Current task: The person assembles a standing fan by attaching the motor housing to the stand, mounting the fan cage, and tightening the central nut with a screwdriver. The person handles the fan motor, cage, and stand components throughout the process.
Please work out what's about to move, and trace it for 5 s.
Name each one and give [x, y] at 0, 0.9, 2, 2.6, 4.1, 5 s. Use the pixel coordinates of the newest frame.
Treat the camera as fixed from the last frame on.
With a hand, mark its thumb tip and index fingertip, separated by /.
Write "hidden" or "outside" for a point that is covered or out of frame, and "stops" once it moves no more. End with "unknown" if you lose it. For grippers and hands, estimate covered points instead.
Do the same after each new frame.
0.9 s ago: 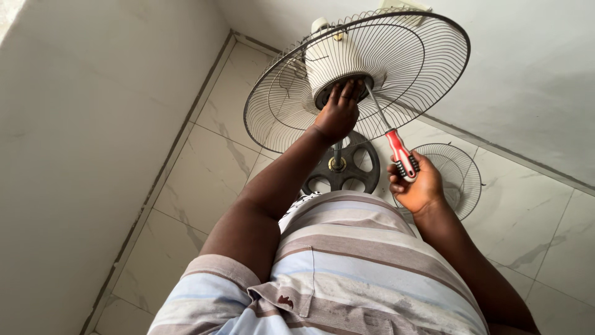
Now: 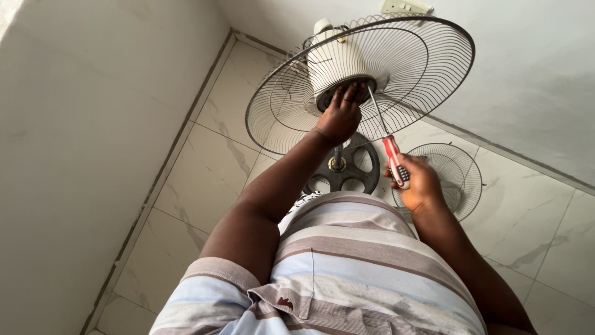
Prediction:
red-handled screwdriver: [392, 154] [391, 153] [390, 214] [385, 257] [363, 241] [372, 224]
wire fan cage with white motor housing: [357, 84] [360, 88] [355, 157] [339, 198] [332, 171] [338, 159]
left hand: [357, 115]/[349, 108] [357, 120]/[350, 114] [350, 187]/[356, 174] [341, 233]/[345, 220] [351, 180]/[350, 186] [351, 167]/[356, 169]
right hand: [400, 156]/[393, 157] [390, 160]/[396, 158] [389, 217]/[389, 211] [383, 257]/[381, 253] [372, 250]/[366, 240] [382, 225]/[368, 224]

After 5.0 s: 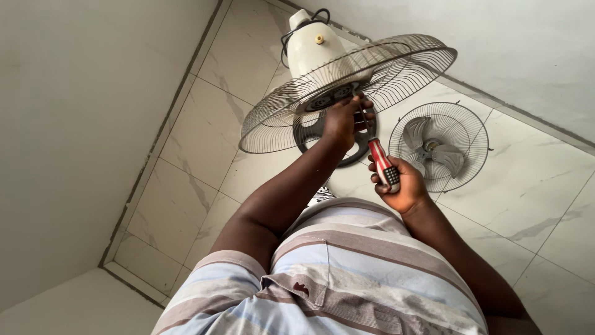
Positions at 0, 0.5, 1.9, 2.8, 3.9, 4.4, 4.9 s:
red-handled screwdriver: [379, 156] [381, 159] [390, 144] stops
left hand: [356, 96]/[362, 98] [361, 97]/[366, 102] [365, 92]/[366, 92] [359, 89]/[361, 87] stops
right hand: [391, 156]/[375, 157] [391, 157]/[377, 160] [395, 155]/[400, 149] [404, 146]/[400, 148] [392, 154]/[404, 146] [390, 154]/[404, 146] [399, 152]/[400, 146]

